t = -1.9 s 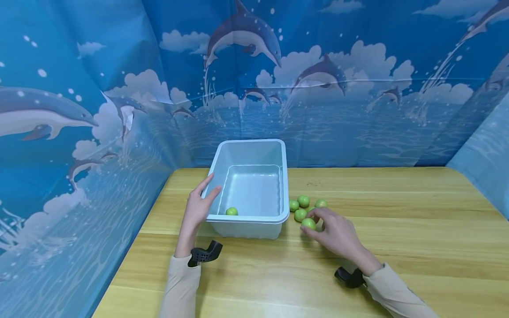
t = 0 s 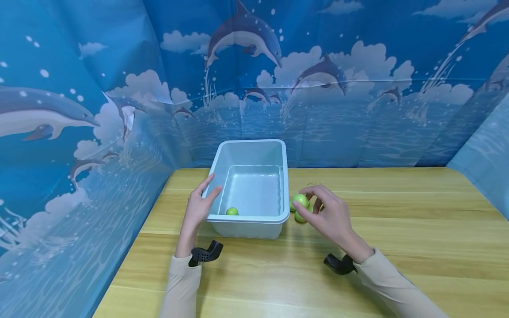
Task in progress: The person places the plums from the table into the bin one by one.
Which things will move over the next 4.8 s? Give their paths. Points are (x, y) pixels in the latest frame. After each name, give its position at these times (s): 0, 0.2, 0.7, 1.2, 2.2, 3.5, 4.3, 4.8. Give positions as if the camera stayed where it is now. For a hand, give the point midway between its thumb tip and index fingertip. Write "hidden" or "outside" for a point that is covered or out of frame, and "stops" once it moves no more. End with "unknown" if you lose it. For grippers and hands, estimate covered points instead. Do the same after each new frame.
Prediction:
green plum: (300, 201) (297, 200) (287, 200) (278, 199) hidden hidden hidden hidden
right hand: (306, 200) (304, 200) (293, 201) (285, 201) (290, 198) (327, 200) stops

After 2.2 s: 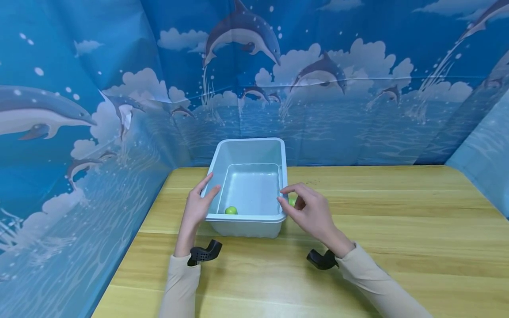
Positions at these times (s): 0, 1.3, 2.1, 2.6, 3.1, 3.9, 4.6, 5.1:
green plum: (320, 202) (320, 202) (321, 203) (322, 203) (323, 202) (324, 199) (323, 194) (320, 190)
right hand: (289, 198) (326, 198) (326, 199) (327, 199) (329, 199) (329, 195) (328, 191) (324, 186)

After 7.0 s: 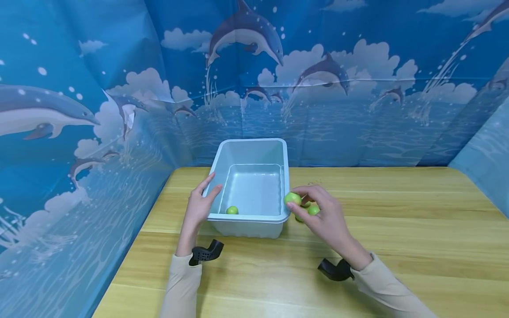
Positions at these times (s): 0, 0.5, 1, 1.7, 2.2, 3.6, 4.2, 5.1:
green plum: (293, 201) (279, 202) (275, 201) (263, 185) stops
green plum: (313, 210) (313, 210) (313, 210) (313, 210) (313, 210) (315, 214) (316, 215) (318, 220)
right hand: (298, 200) (285, 202) (282, 202) (304, 194) (315, 204) (321, 212) (321, 213) (323, 218)

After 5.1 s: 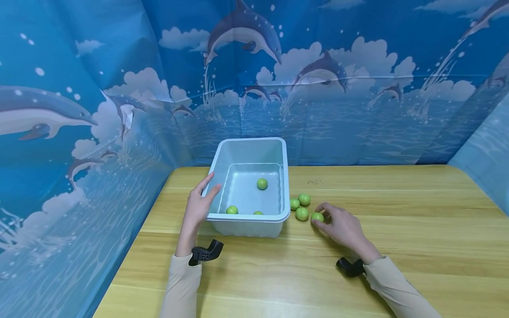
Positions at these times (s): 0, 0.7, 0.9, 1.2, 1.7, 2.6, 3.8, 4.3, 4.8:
green plum: (317, 218) (318, 213) (318, 209) (317, 208) (318, 204) (315, 200) (299, 202) (288, 199) (279, 200)
right hand: (323, 217) (322, 211) (322, 208) (321, 205) (322, 201) (321, 199) (306, 204) (295, 201) (287, 203)

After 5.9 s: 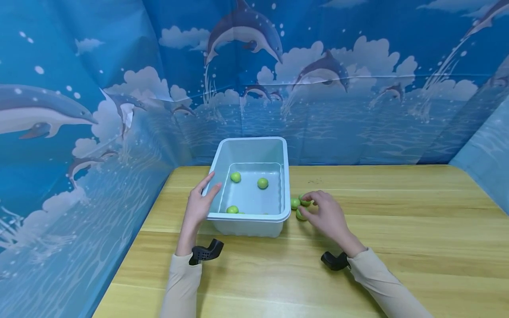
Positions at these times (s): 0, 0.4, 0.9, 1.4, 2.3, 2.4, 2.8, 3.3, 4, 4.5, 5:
green plum: (301, 214) (301, 214) (303, 213) (307, 215) (308, 218) (308, 218) (309, 219) (311, 220) (312, 213) (313, 210) (312, 207)
right hand: (309, 204) (310, 210) (309, 211) (312, 213) (314, 218) (314, 218) (314, 219) (315, 220) (316, 213) (316, 209) (316, 206)

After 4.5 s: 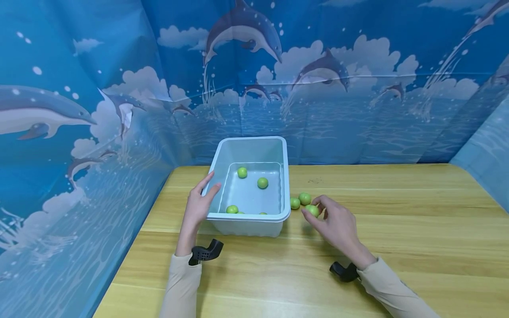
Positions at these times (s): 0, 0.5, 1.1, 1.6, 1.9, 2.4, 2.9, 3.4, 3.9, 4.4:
green plum: (312, 211) (310, 208) (308, 207) (301, 203) (290, 202) (280, 199) (276, 199) (246, 203) stops
right hand: (315, 209) (315, 206) (313, 203) (305, 201) (296, 201) (287, 201) (285, 200) (290, 196) (309, 190) (309, 197)

